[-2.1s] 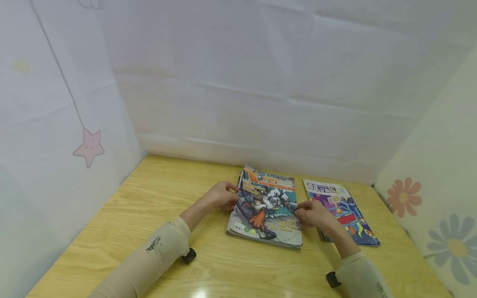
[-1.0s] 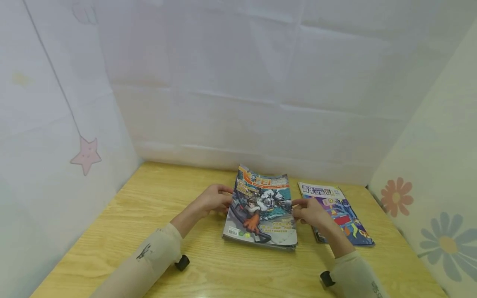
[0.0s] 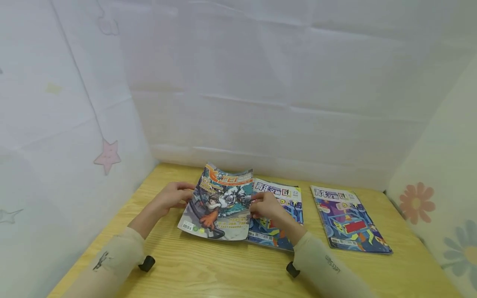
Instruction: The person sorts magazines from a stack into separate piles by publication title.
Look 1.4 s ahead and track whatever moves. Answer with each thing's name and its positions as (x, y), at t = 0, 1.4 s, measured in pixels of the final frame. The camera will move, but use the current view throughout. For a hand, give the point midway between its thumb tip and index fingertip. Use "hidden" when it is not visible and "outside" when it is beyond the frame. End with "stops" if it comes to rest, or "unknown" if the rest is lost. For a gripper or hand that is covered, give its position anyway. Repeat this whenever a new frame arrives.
gray comic-cover magazine with orange title: (221, 204) (201, 203)

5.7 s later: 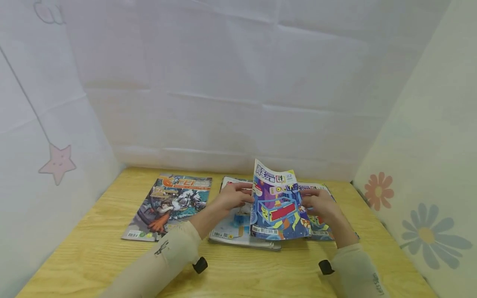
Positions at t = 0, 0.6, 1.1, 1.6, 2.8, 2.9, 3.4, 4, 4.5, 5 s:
purple and blue illustrated magazine: (278, 204) (314, 205) (319, 207) stops
left hand: (249, 192) (281, 196) (289, 202) (291, 204) (259, 198) (253, 199) (230, 202) (213, 202) (213, 207) (216, 203)
right hand: (296, 196) (326, 193) (335, 199) (338, 202) (307, 187) (301, 189) (282, 198) (268, 211) stops

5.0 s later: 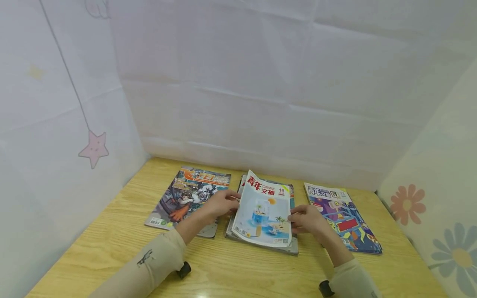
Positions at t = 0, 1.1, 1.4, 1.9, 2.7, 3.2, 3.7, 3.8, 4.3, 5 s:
white magazine with red title and yellow corner: (264, 209) (266, 199) (269, 198) (279, 195) (322, 203) (342, 208) (342, 214) stops
left hand: (234, 200) (238, 190) (239, 189) (245, 192) (290, 200) (310, 212) (314, 215) (314, 216) (313, 214) (300, 204)
right hand: (283, 215) (282, 214) (285, 207) (301, 204) (345, 211) (365, 217) unknown

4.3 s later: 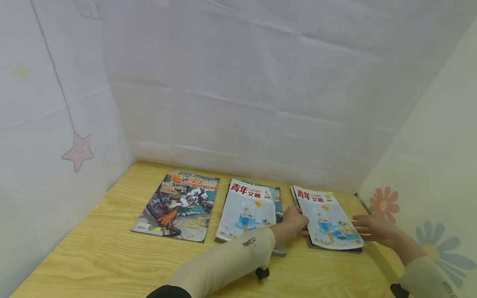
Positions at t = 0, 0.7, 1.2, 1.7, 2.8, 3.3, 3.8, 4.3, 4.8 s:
white magazine with red title and worn corner: (248, 211) (248, 211) (248, 211) (248, 211) (253, 210) (254, 209) (257, 197) (258, 191) (263, 190)
left hand: (300, 216) (288, 205) (262, 200) (231, 202) (222, 203) (224, 200) (227, 192) stops
right hand: (348, 219) (320, 207) (282, 207) (271, 214) (271, 216) (271, 216) (270, 210) (274, 202) (280, 200)

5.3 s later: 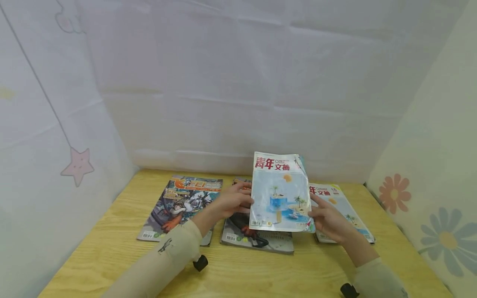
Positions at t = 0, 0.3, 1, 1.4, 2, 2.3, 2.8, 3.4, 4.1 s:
white magazine with red title and worn corner: (280, 191) (298, 197) (327, 209) (330, 210) stops
left hand: (249, 193) (267, 199) (300, 209) (303, 211) (300, 207) (289, 206) (268, 204) (239, 201) (221, 197)
right hand: (302, 201) (320, 205) (350, 215) (353, 215) (360, 213) (350, 210) (311, 208) (283, 210) (284, 206)

